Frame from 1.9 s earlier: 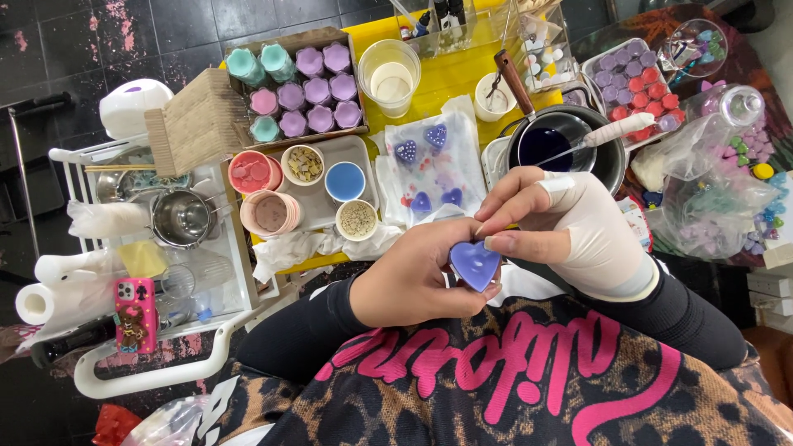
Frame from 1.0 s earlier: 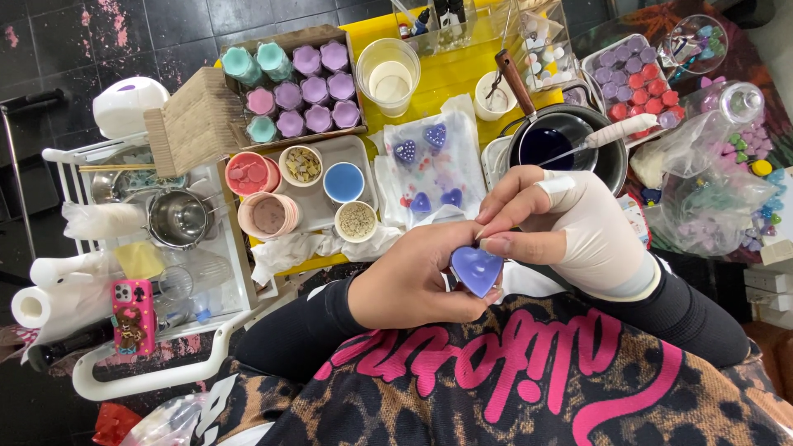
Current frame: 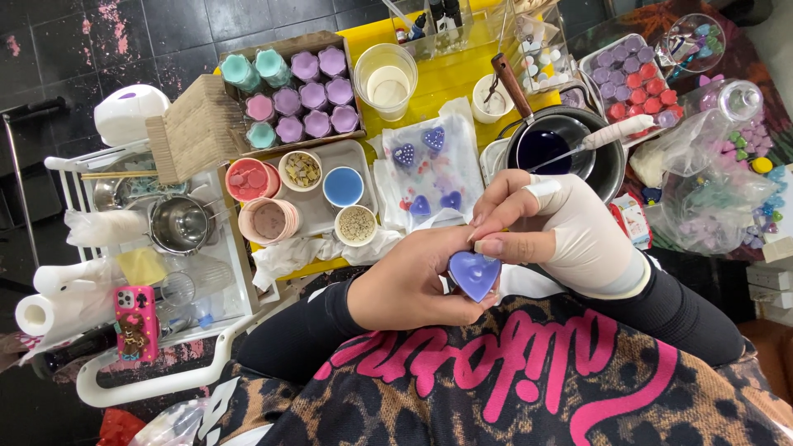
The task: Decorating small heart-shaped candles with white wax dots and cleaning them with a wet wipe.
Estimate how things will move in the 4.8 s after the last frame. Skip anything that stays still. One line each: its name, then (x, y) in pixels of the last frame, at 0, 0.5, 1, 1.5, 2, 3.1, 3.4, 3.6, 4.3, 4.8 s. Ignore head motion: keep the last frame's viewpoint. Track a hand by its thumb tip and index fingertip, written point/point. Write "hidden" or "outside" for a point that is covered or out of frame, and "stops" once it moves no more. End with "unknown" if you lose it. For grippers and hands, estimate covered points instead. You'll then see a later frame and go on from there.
purple heart-shaped candle: (475, 274) (476, 276) (477, 277) (442, 254) (385, 247) (306, 248) (341, 231) (374, 228) (394, 226) (391, 225)
paper cup of small silvery-white charms: (356, 224) (356, 224) (356, 224) (356, 224) (356, 224) (365, 220) (405, 229) (443, 238) (457, 238) (456, 237)
left hand: (486, 310)/(491, 279) (488, 313)/(492, 281) (490, 311)/(494, 282) (469, 279)/(482, 236) (415, 268)/(408, 226) (336, 243)/(315, 230) (382, 245)/(359, 212) (417, 249)/(398, 211) (435, 249)/(417, 211) (433, 247)/(413, 207)
right hand: (488, 255)/(483, 243) (488, 259)/(484, 245) (490, 263)/(485, 248) (506, 197)/(490, 198) (443, 189)/(444, 196) (406, 224)/(392, 226) (452, 245)/(432, 243) (484, 269)/(471, 241) (460, 249)/(450, 231) (471, 243)/(471, 232)

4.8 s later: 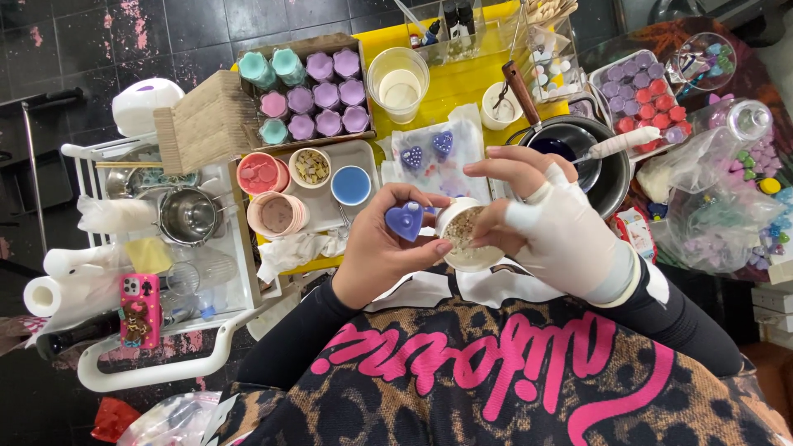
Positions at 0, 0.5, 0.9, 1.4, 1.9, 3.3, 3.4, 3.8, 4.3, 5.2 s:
purple heart-shaped candle: (404, 221) (394, 226) (354, 229) (334, 230) (333, 226) (432, 222) (432, 223) (434, 223) (435, 225) (452, 222)
paper cup of small silvery-white charms: (470, 234) (461, 239) (407, 226) (370, 224) (370, 222) (382, 224) stops
tiny silvery charm: hidden hidden hidden hidden hidden (484, 234) (483, 234) (472, 226) (472, 226) (497, 211)
left hand: (445, 244)/(427, 204) (434, 248)/(416, 208) (386, 235)/(369, 214) (356, 228)/(343, 219) (357, 221)/(340, 215) (473, 246)/(448, 202) (473, 247)/(449, 203) (473, 247)/(450, 204) (473, 246)/(451, 207) (477, 246)/(470, 203)
right hand: (483, 242)/(484, 230) (494, 223)/(507, 224) (479, 217)/(472, 208) (474, 237)/(470, 234) (473, 232)/(473, 220) (499, 241)/(495, 220) (494, 238)/(487, 218) (488, 242)/(484, 234) (489, 242)/(482, 232) (506, 212)/(507, 214)

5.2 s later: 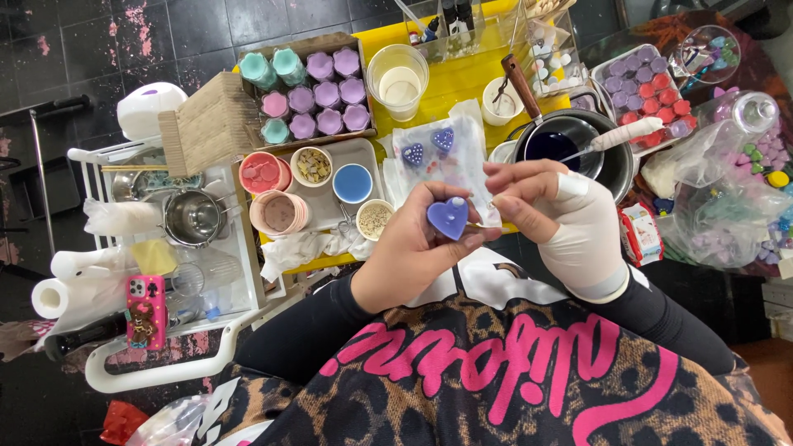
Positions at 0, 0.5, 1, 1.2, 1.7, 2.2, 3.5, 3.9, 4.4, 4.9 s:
purple heart-shaped candle: (447, 217) (472, 247) (472, 244) (474, 246) (476, 244) (473, 244) (427, 238) (433, 241) (441, 244) (452, 244)
tiny silvery charm: (492, 204) (499, 229) (496, 232) (499, 230) (505, 223) (496, 227) (493, 215) (482, 233) (487, 239) (491, 224)
left hand: (473, 240)/(466, 198) (505, 284)/(484, 227) (509, 275)/(476, 219) (513, 276)/(479, 217) (512, 274)/(480, 213) (508, 274)/(476, 212) (473, 240)/(444, 216) (475, 247)/(446, 221) (483, 254)/(459, 226) (491, 262)/(463, 228)
right hand: (501, 205)/(502, 208) (516, 230)/(519, 235) (516, 234)/(517, 236) (520, 230)/(523, 233) (527, 226)/(525, 223) (516, 224)/(519, 224) (507, 224)/(510, 218) (498, 239)/(501, 228) (501, 246)/(505, 233) (509, 230)/(510, 221)

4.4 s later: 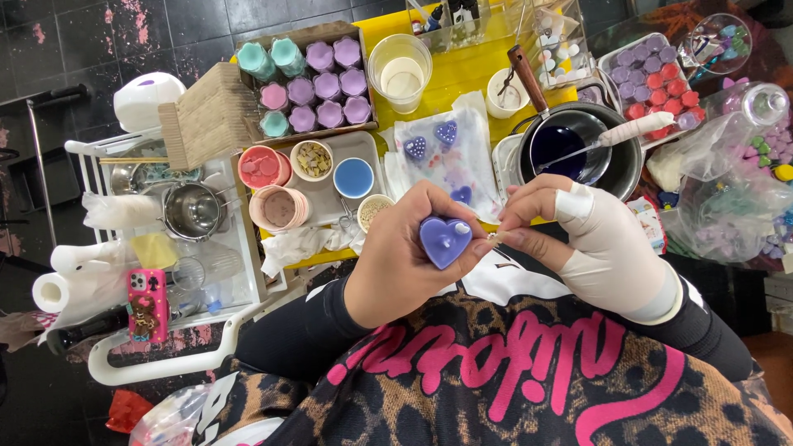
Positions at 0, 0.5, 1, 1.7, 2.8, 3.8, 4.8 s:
tiny silvery charm: (492, 235) (496, 220) (482, 231) stops
right hand: (505, 242)/(510, 229) (514, 227)/(515, 217) (502, 240)/(500, 230) (503, 241)/(505, 229) (496, 241)/(501, 229) (497, 246)/(504, 237) (502, 250)/(491, 233)

